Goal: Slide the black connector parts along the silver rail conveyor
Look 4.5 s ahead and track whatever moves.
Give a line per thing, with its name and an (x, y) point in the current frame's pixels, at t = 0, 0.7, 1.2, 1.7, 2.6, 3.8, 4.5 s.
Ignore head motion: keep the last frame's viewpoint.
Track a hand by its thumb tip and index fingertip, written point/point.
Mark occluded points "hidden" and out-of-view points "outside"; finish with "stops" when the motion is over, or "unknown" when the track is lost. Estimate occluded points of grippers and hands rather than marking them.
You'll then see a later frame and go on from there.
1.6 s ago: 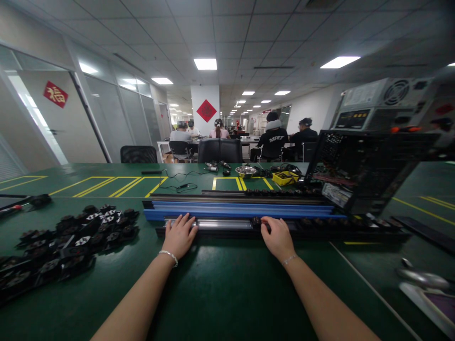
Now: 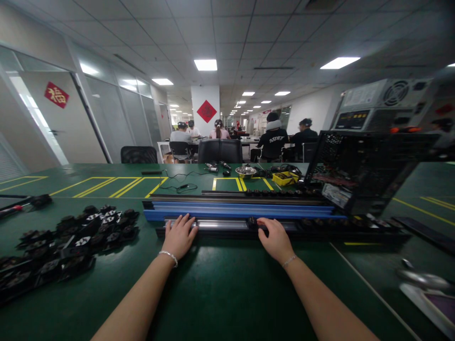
small black connector part: (252, 224) (249, 223) (247, 223) (245, 224) (243, 224) (236, 224) (235, 222)
right hand: (261, 229)/(257, 222) (260, 231)/(254, 223) (259, 232)/(252, 223) (257, 234)/(250, 223) (255, 235)/(249, 223) (253, 240)/(242, 224) (254, 239)/(249, 221)

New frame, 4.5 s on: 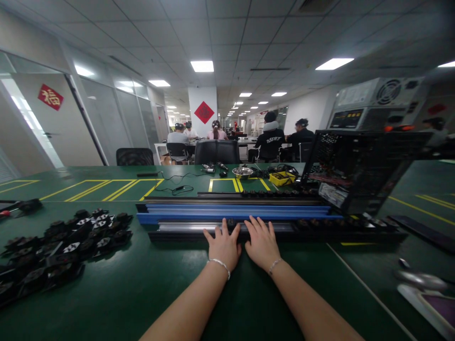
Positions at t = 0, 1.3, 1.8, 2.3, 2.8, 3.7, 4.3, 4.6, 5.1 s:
small black connector part: (230, 224) (222, 225) (220, 224) (218, 223) (215, 224) (212, 224) (208, 224) (207, 224) (204, 223)
left hand: (240, 246)/(240, 225) (229, 242)/(230, 225) (228, 242)/(229, 225) (224, 242)/(225, 225) (222, 242)/(222, 225) (222, 243)/(222, 224) (219, 234)/(217, 224) (217, 234)/(217, 225) (214, 232)/(214, 225)

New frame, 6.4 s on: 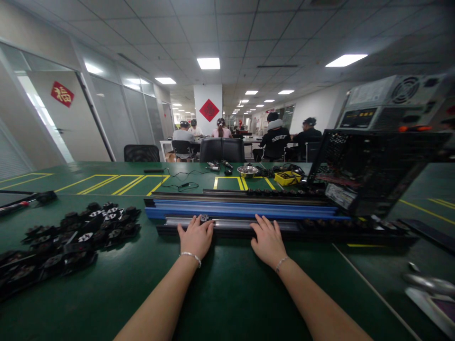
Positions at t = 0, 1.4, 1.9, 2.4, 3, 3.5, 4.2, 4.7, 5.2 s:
small black connector part: (204, 219) (197, 219) (194, 219) (192, 219) (190, 219) (187, 219) (184, 219) (181, 219) (180, 219)
left hand: (212, 225)/(213, 222) (204, 224)/(206, 221) (200, 222)/(203, 221) (199, 222)/(202, 221) (198, 222)/(201, 221) (194, 221)/(199, 221) (191, 220)/(195, 220) (189, 219)/(192, 219) (188, 220)/(191, 217)

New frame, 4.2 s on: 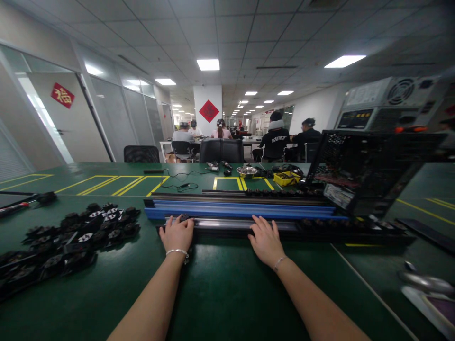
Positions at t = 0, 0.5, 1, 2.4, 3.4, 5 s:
small black connector part: (183, 220) (181, 220) (179, 219) (163, 219) (148, 221) (135, 211)
left hand: (190, 220)/(194, 220) (188, 220)/(191, 220) (187, 220)/(190, 218) (169, 217)/(172, 220) (159, 216)/(155, 219) (134, 215)/(125, 224)

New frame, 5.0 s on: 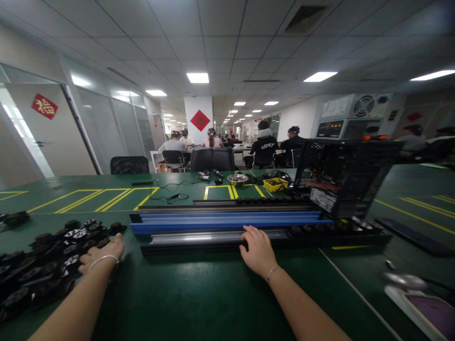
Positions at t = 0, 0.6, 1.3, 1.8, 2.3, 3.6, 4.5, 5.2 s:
small black connector part: (294, 232) (296, 231) (292, 232) (292, 232) (290, 231) (284, 232) (280, 232) (277, 232)
left hand: (118, 233)/(108, 243) (129, 229)/(120, 233) (203, 246)/(204, 239) (204, 248)/(204, 242) (202, 248)/(203, 242) (199, 248)/(202, 242) stops
right hand: (244, 246)/(242, 242) (292, 232)/(302, 225) (289, 232)/(294, 227) (288, 232)/(295, 228) (287, 233)/(294, 227) (280, 233)/(288, 225) (277, 233)/(285, 225) (273, 233)/(281, 224)

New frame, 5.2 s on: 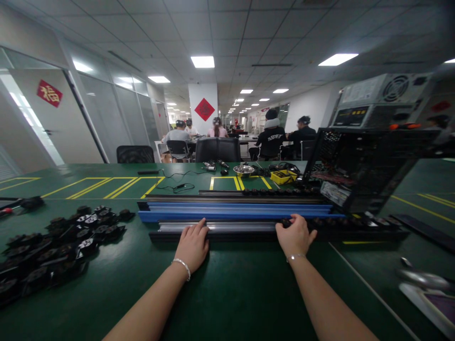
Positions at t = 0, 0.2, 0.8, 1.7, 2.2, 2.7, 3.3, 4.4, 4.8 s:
small black connector part: (287, 224) (286, 224) (284, 224) (284, 224) (283, 224) (282, 224) (277, 222) (273, 223) (270, 224)
right hand: (282, 225)/(290, 216) (281, 224)/(289, 216) (281, 225)/(288, 216) (281, 225)/(286, 216) (280, 225)/(286, 217) (280, 225)/(286, 217) (274, 225)/(279, 217) (269, 225)/(272, 220) (267, 225)/(269, 221)

